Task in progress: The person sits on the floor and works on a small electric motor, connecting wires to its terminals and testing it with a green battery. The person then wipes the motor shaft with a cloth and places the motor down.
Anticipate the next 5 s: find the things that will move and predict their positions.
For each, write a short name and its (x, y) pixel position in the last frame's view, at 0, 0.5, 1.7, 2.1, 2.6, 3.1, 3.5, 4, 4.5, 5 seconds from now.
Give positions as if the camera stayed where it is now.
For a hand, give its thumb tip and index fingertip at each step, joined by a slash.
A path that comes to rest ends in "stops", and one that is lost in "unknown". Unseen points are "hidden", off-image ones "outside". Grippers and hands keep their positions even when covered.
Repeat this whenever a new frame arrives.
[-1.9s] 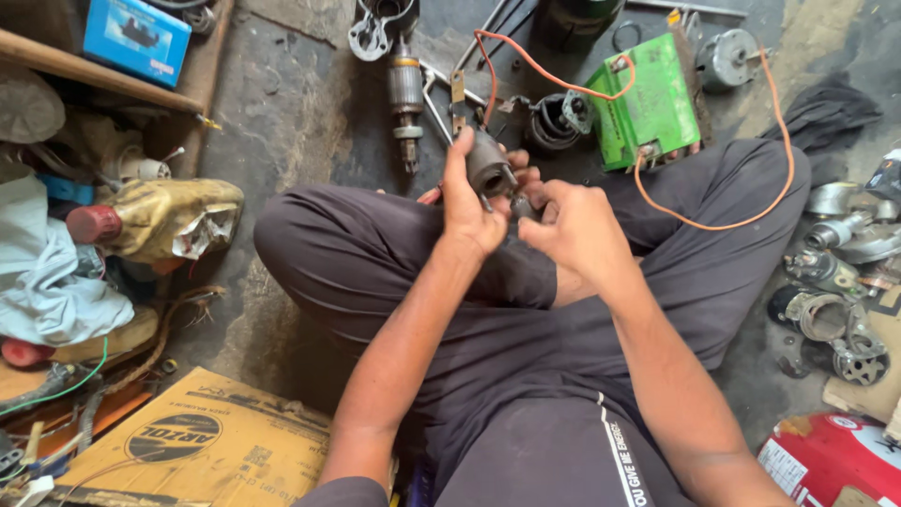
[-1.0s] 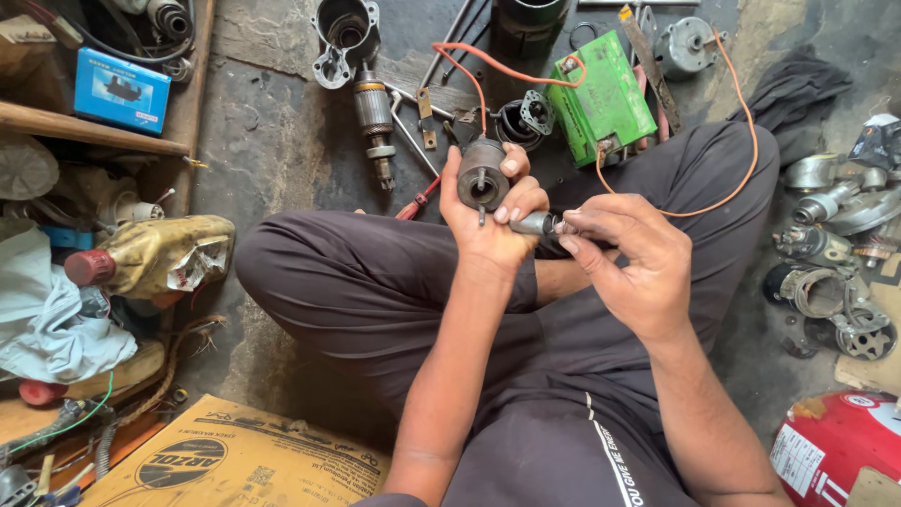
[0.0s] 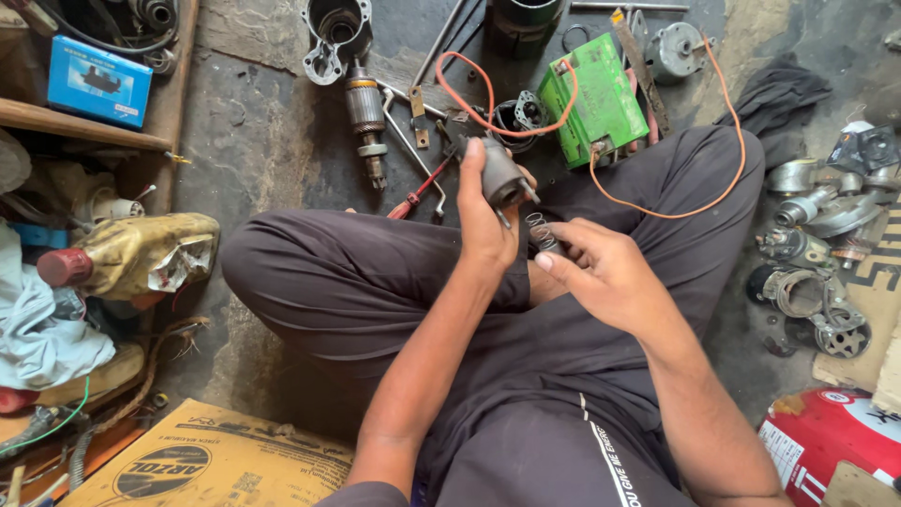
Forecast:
grey cylindrical motor (solenoid) body: (498, 172) (523, 184) (555, 213) (563, 201) (523, 201) (540, 222) (509, 229) (476, 220) (456, 217) (454, 221)
silver metal plunger: (558, 255) (543, 226) (542, 254) (541, 239) (484, 228) (478, 211) (473, 199) (437, 197) (428, 186) (430, 200)
red-orange battery wire: (472, 110) (592, 121) (599, 148) (604, 134) (573, 175) (569, 164) (554, 173) (559, 150) (562, 148) (541, 153)
left hand: (471, 144)/(505, 153) (511, 159)/(525, 168) (545, 201)/(547, 196) (546, 200)/(560, 173) (494, 202)/(505, 181) (500, 193)/(504, 177) (454, 173)/(480, 156) (413, 167)/(459, 162) (406, 172)/(451, 182) (411, 178)/(451, 164)
right hand: (539, 260)/(539, 231) (541, 241)/(539, 212) (520, 280)/(581, 191) (521, 256)/(580, 189) (586, 248)/(634, 177) (529, 250)/(549, 203) (493, 257)/(526, 207) (492, 238)/(485, 206) (476, 261)/(469, 208) (487, 265)/(478, 222)

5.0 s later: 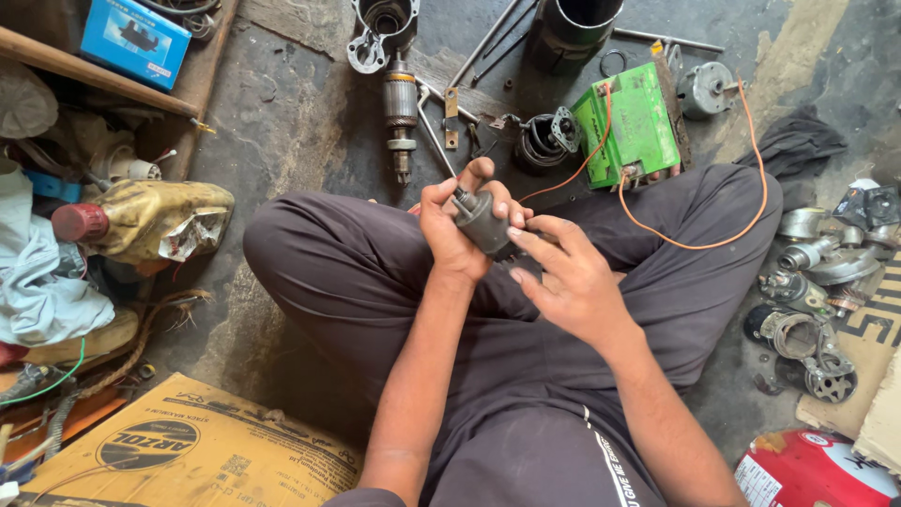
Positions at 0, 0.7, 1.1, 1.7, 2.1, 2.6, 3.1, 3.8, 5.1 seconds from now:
grey cylindrical motor (solenoid) body: (484, 225) (479, 203) stops
silver metal plunger: (463, 201) (448, 182) hidden hidden hidden hidden hidden (445, 182) (446, 181)
red-orange battery wire: (581, 169) (572, 195) (569, 204) (587, 191) (589, 186) stops
light orange battery wire: (756, 218) (682, 250) (601, 213) (605, 193) stops
left hand: (446, 176)/(489, 168) (436, 167)/(472, 157) (438, 171)/(475, 149) (431, 173)/(465, 150) (431, 173)/(467, 150) (431, 172)/(470, 147) stops
right hand: (515, 273)/(516, 229) (733, 99)/(736, 84) (592, 245)/(589, 234) (540, 230)/(544, 219) (532, 221)/(536, 214) (535, 216)/(540, 210) (535, 219)/(538, 209) (548, 208)/(551, 201) (527, 217)/(531, 209)

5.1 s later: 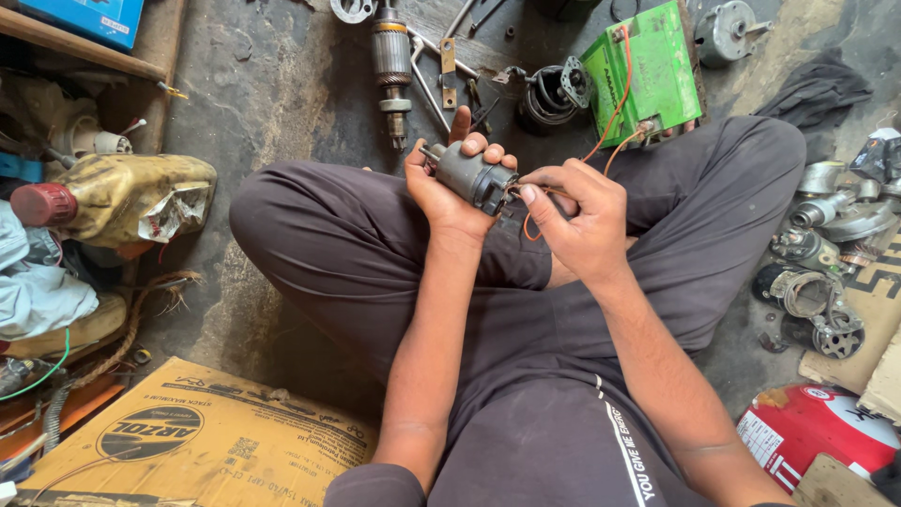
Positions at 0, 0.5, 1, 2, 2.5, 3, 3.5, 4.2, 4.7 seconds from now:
red-orange battery wire: (593, 151) (593, 151) (593, 151) (580, 162) (595, 148) (598, 149) (573, 174) (602, 147) (569, 167)
light orange battery wire: (611, 159) (611, 160) (612, 160) (608, 163) (608, 157) (609, 160) (610, 164) (620, 153) (615, 256)
left hand: (419, 142)/(463, 110) (421, 142)/(464, 111) (420, 143)/(463, 116) (414, 134)/(465, 115) (418, 142)/(461, 124) (420, 142)/(464, 123) (422, 147)/(458, 123) stops
right hand: (525, 190)/(529, 181) (527, 190)/(531, 182) (534, 188)/(537, 181) (546, 197)/(547, 190) (515, 179)/(523, 170) (521, 177)/(522, 169) (564, 203)/(566, 197) (542, 189)/(547, 178) (650, 151)/(646, 139)

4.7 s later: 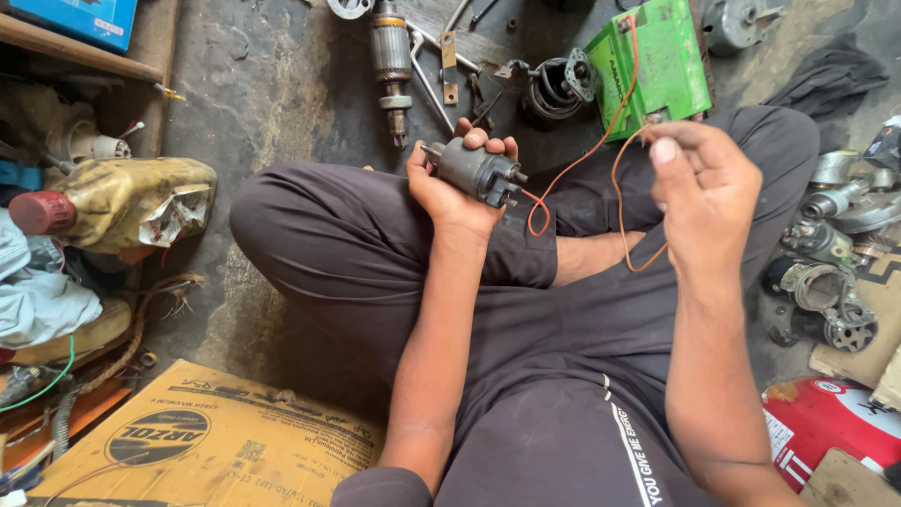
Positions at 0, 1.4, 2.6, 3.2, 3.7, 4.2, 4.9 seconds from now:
red-orange battery wire: (577, 162) (583, 160) (583, 165) (609, 136) (606, 138) stops
light orange battery wire: (626, 253) (588, 274) (609, 263) (622, 145) stops
right hand: (663, 145)/(658, 133) (762, 172)/(739, 181) (643, 179)/(647, 158) (544, 183)/(539, 168) (539, 188)/(534, 174) (547, 181)/(548, 173) (543, 187)/(543, 179)

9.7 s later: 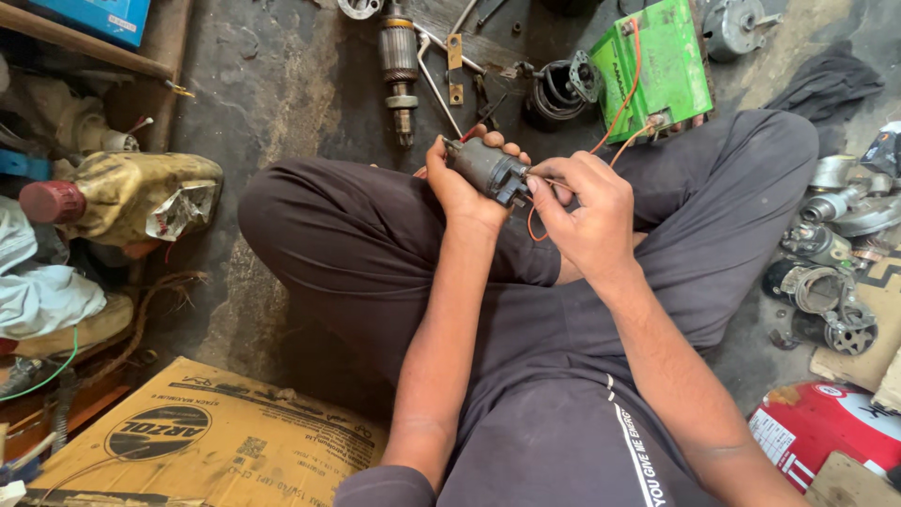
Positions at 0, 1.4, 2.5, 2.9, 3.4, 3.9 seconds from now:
right hand: (534, 178)/(540, 172) (561, 172)/(565, 165) (548, 173)/(552, 164) (540, 181)/(544, 173) stops

